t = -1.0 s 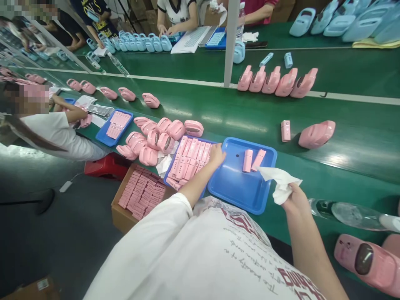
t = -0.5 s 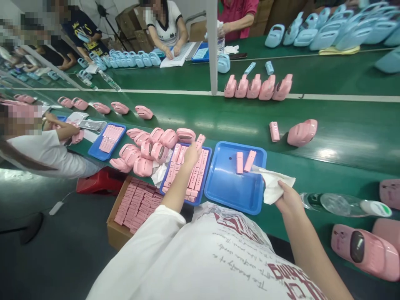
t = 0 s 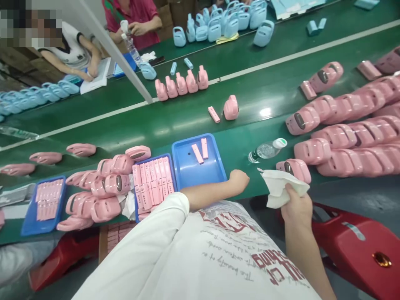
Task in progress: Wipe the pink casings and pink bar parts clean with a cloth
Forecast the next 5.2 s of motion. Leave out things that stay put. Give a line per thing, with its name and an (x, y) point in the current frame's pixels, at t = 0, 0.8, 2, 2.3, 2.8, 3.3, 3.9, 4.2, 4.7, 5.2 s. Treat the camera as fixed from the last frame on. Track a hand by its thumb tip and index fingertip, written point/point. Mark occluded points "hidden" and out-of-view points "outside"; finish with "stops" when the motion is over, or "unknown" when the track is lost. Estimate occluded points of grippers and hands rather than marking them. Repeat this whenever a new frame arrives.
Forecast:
white cloth: (281, 187) (288, 202) (234, 166) (194, 125) (194, 127) (206, 136) (190, 135) (204, 143) (209, 151) (223, 177)
pink casing with handle: (294, 170) (294, 170) (230, 151) (192, 114) (189, 117) (197, 118) stops
pink bar part: hidden hidden (190, 155) (194, 152) (171, 124) (167, 127) (188, 152) (195, 168) (199, 176) (190, 155)
pink bar part: (198, 153) (198, 153) (198, 153) (198, 148) (174, 120) (184, 124) stops
left hand: (241, 181)/(241, 182) (243, 175)/(239, 172) (199, 160)/(192, 158) (200, 156)/(196, 156) (177, 128)/(175, 129) (176, 130)/(176, 132) (199, 161)/(196, 152) (204, 167)/(206, 161) (203, 166)/(206, 156) (197, 157)/(193, 154)
right hand: (284, 183)/(285, 180) (297, 201)/(294, 197) (236, 155)/(237, 154) (194, 115)/(195, 117) (191, 116)/(193, 117) (205, 121)/(204, 128) (208, 141)/(196, 140) (220, 155)/(207, 146) (213, 176)/(205, 162) (225, 166)/(224, 169)

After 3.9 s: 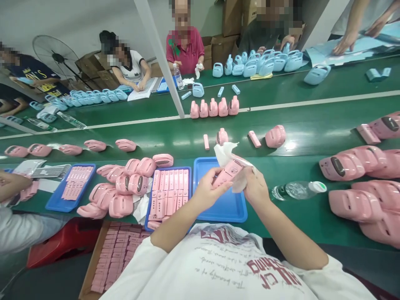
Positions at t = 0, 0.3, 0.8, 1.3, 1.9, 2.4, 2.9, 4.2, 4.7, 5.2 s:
white cloth: (227, 156) (242, 167) (244, 175) (243, 205) (241, 204) (263, 213) (301, 238) (297, 233) (283, 214) (271, 215)
pink bar part: (227, 172) (236, 191) (235, 200) (212, 173) stops
pink bar part: hidden hidden hidden hidden hidden (234, 191) (256, 204) hidden (244, 179) (231, 189)
left hand: (233, 183)/(227, 172) (239, 191)/(236, 184) (234, 189)/(236, 179) (218, 176)/(213, 172) (167, 201)/(164, 200) (235, 200)/(233, 188) (267, 219)/(267, 215) unknown
right hand: (246, 167)/(230, 162) (258, 183)/(243, 170) (245, 202)/(236, 186) (249, 193)/(245, 196) (247, 194)/(243, 194) (274, 205)/(268, 203) (317, 232)/(310, 232) (316, 232)/(307, 230) (301, 209)/(293, 207) (288, 207)/(280, 204)

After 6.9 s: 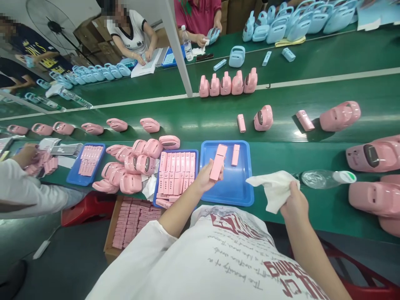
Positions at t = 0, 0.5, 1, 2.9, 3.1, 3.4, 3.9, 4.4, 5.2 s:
white cloth: (275, 188) (270, 190) (264, 192) (231, 192) (284, 200) (303, 197) (290, 197) (306, 214) (341, 242)
pink bar part: (218, 162) (215, 153) stops
pink bar part: hidden hidden hidden hidden (250, 179) (258, 182) (268, 185) (274, 181) hidden
left hand: (213, 156)/(224, 160) (217, 156)/(214, 157) unknown
right hand: (289, 179)/(283, 180) (280, 184)/(279, 185) (275, 186)/(273, 185) (241, 223)/(232, 207) (321, 196)/(285, 184) (331, 190)/(317, 175) (313, 191)/(298, 180) (331, 211)/(319, 198) (374, 247)/(363, 233)

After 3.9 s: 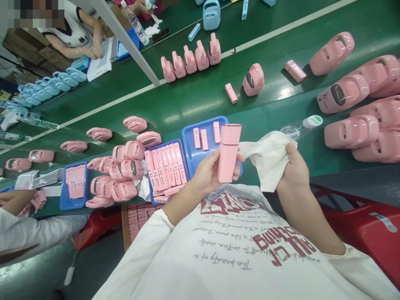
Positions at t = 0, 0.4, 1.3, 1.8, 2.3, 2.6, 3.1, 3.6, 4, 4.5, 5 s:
white cloth: (269, 157) (287, 169) (321, 183) (351, 157) (365, 132) (376, 113) (246, 109) (211, 107) (196, 110) (213, 123) (200, 105)
pink casing with handle: (372, 150) (372, 150) (372, 150) (372, 150) (375, 115) (377, 85) (228, 95) (202, 96) (189, 96) (198, 94) (198, 94)
pink casing with handle: (135, 124) (135, 124) (135, 124) (135, 124) (135, 124) (135, 124) (135, 124) (135, 124) (135, 124) (148, 123) (177, 121)
pink bar part: (229, 152) (246, 147) hidden hidden hidden (223, 117) (150, 109) (175, 105) (181, 103) (190, 102) (190, 102)
left hand: (221, 148)/(239, 152) (246, 156)/(241, 149) unknown
right hand: (287, 145)/(272, 139) (306, 159)/(295, 151) (347, 179)/(337, 170) (355, 144)/(371, 138) unknown

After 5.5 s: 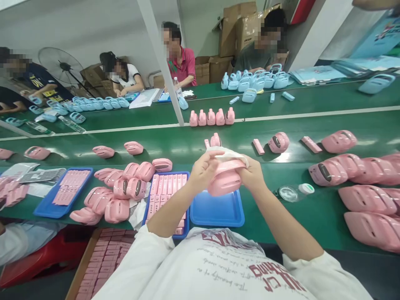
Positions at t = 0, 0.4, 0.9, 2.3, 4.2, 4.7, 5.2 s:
white cloth: (230, 155) (227, 162) (268, 174) (278, 189) hidden (288, 172) (279, 177)
pink casing with handle: (225, 177) (225, 183) (227, 178) (223, 175) (216, 176) (211, 174) (220, 177)
clear plastic bottle: (295, 193) (295, 193) (295, 193) hidden hidden (279, 182) (279, 182)
left hand: (217, 161)/(221, 154) (214, 174)/(236, 185) (213, 183)/(217, 170) (202, 182)/(213, 166) (198, 170)/(213, 166) (207, 184)/(210, 169) (223, 190)/(210, 176)
right hand: (233, 162)/(228, 161) (235, 163)/(232, 167) (275, 176)/(253, 166) (312, 194)/(283, 165) unknown

